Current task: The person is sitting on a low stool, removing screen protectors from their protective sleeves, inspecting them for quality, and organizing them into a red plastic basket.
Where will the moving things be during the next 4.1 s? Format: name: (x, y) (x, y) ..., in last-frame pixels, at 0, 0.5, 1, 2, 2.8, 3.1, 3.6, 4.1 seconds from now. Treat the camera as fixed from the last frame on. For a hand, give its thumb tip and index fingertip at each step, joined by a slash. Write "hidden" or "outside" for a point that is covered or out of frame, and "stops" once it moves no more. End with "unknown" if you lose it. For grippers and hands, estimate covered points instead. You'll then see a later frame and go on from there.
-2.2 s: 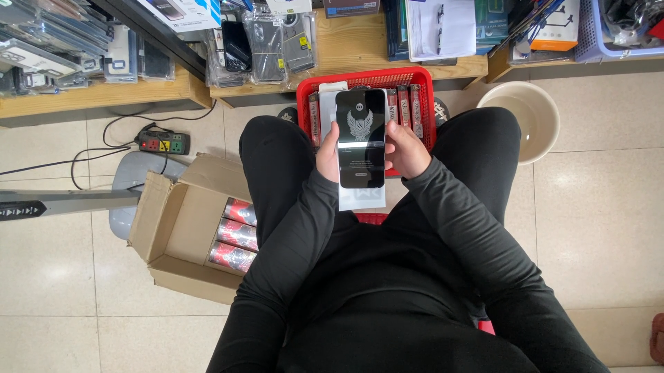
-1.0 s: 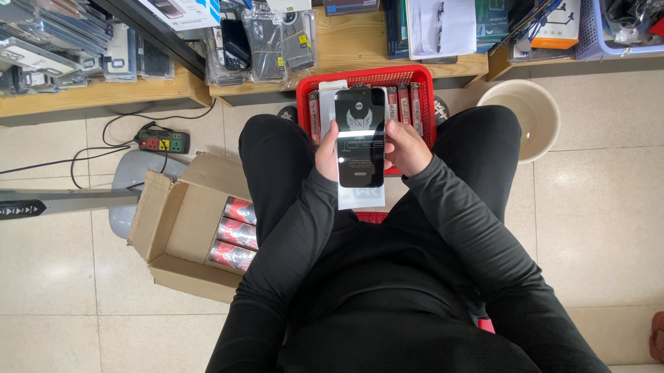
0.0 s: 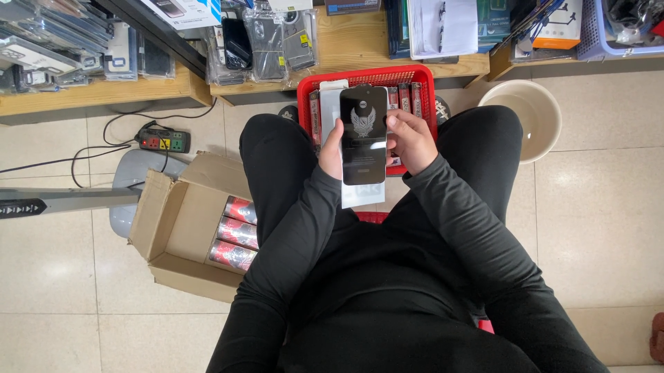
black glass screen protector: (363, 135) (386, 128) (403, 140) (429, 112) (413, 122) (401, 129) (391, 122) (384, 116)
white protective sleeve: (363, 192) (378, 134) (374, 139) (372, 148) (371, 148) (373, 148) (377, 156) (377, 163)
left hand: (343, 127)/(365, 117) (382, 135)/(390, 119) (376, 136)/(375, 136) (374, 132)/(374, 131) (380, 141)/(385, 138) (382, 143)/(384, 139) (380, 139)/(377, 139) (386, 124)/(382, 125)
right hand: (389, 118)/(376, 118) (382, 120)/(397, 87) (426, 117)/(412, 81) (481, 91)/(464, 72) (460, 87)/(472, 77) (427, 96)/(454, 79) (407, 108)/(413, 76) (396, 116)/(391, 89)

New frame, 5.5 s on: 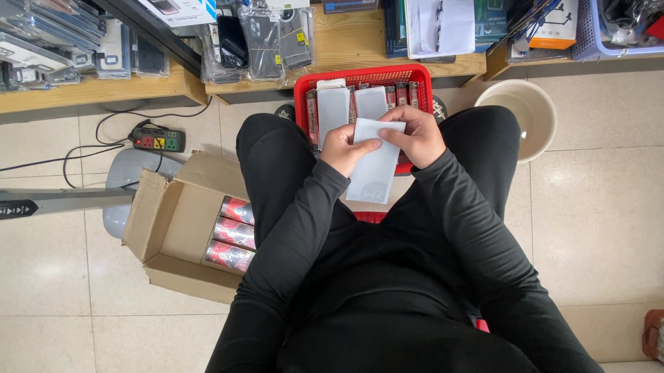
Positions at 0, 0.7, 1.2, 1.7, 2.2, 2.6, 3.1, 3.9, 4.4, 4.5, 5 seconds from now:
white protective sleeve: (375, 161) (349, 139) (377, 137) (383, 153) (363, 158) (336, 134) (355, 97) (338, 110) (333, 113) stops
left hand: (386, 141)/(377, 137) (316, 92)/(322, 92) (364, 122)/(358, 132) (380, 134)/(371, 142) (352, 114)/(358, 124) (303, 93)/(316, 103) (346, 119)/(323, 84) (352, 128)/(338, 127) (356, 134)/(330, 127) (355, 135)/(330, 127) (351, 128)/(325, 117)
right hand: (380, 132)/(382, 121) (345, 176)/(349, 182) (364, 125)/(366, 138) (395, 109)/(393, 123) (388, 112)/(382, 128) (350, 164)/(355, 180) (367, 131)/(372, 155) (372, 138)/(369, 141) (361, 151)/(360, 147) stops

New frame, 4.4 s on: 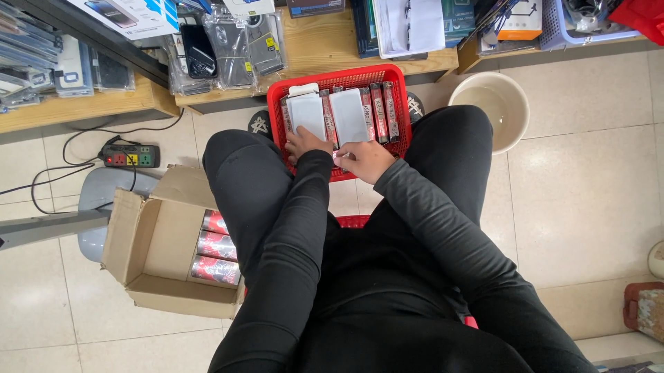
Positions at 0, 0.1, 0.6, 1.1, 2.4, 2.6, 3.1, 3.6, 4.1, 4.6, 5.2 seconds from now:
white protective sleeve: (349, 117) (349, 117) (349, 117) (349, 117) (349, 117) (349, 117) (349, 117) (349, 117) (353, 111) (320, 97) (304, 116)
left hand: (332, 140)/(306, 135) (331, 141)/(305, 134) (326, 134)/(299, 124) (329, 133)/(300, 119) (366, 129)/(346, 116) (373, 156)/(359, 144) (379, 157)/(366, 145) (380, 157)/(368, 145) (358, 140)/(344, 132) (294, 89)/(333, 81) (281, 108)/(336, 94)
right hand: (337, 159)/(336, 154) (337, 160)/(335, 155) (335, 161)/(334, 155) (334, 163)/(332, 157) (360, 121)/(364, 121) (351, 137)/(366, 130) (348, 137)/(368, 128) (350, 139)/(369, 132) (350, 132)/(363, 129) (339, 143)/(334, 153) (329, 168)/(336, 186)

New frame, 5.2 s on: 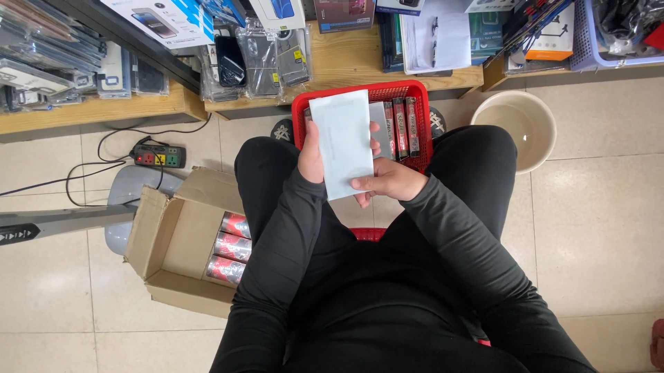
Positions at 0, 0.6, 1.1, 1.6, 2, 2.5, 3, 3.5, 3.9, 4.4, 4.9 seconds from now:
white protective sleeve: (343, 144) (339, 137) (336, 139) (341, 144) (390, 186) (394, 193) (395, 202) (388, 196) (375, 210) (371, 220) (359, 201)
black glass screen protector: hidden (338, 81) (330, 77) (336, 79) (404, 124) (418, 118) (446, 113) (431, 121) (393, 146) (379, 165) (361, 142)
left hand: (309, 122)/(364, 112) (310, 115)/(368, 116) (297, 114)/(364, 114) (316, 117)/(366, 118) (363, 144)/(418, 176) (378, 154)/(426, 184) (387, 177)/(429, 182) (378, 157)/(425, 171) (367, 135)/(416, 159) (358, 136)/(403, 141) (335, 119)/(385, 119)
right hand: (351, 182)/(357, 200) (355, 174)/(348, 169) (346, 177)/(344, 165) (390, 127)/(382, 132) (438, 124)/(388, 104) (461, 105)/(417, 79) (509, 81)/(470, 60) (489, 82)/(449, 68) (439, 97)/(397, 85) (410, 115)/(382, 104) (418, 125)/(397, 72)

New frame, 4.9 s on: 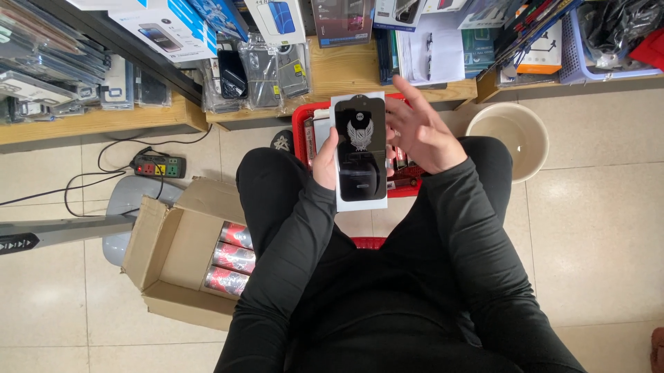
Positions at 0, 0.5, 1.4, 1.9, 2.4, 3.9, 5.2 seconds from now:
white protective sleeve: (361, 203) (358, 162) (334, 140) (281, 57) (335, 64) (347, 74) (347, 75)
black glass screen protector: (361, 148) (359, 105) (334, 84) (315, 79) (358, 103) (361, 115) (358, 116)
left hand: (336, 126)/(384, 126) (322, 93)/(341, 78) (301, 63)/(340, 49) (278, 59)/(330, 44) (333, 85)/(363, 72) (341, 84)/(364, 84) (337, 89)/(349, 89)
right hand: (416, 131)/(395, 81) (385, 68)/(384, 18) (344, 126)/(324, 97) (332, 165)/(310, 139) (367, 97)/(349, 62) (374, 79)/(367, 31) (356, 105)/(340, 65)

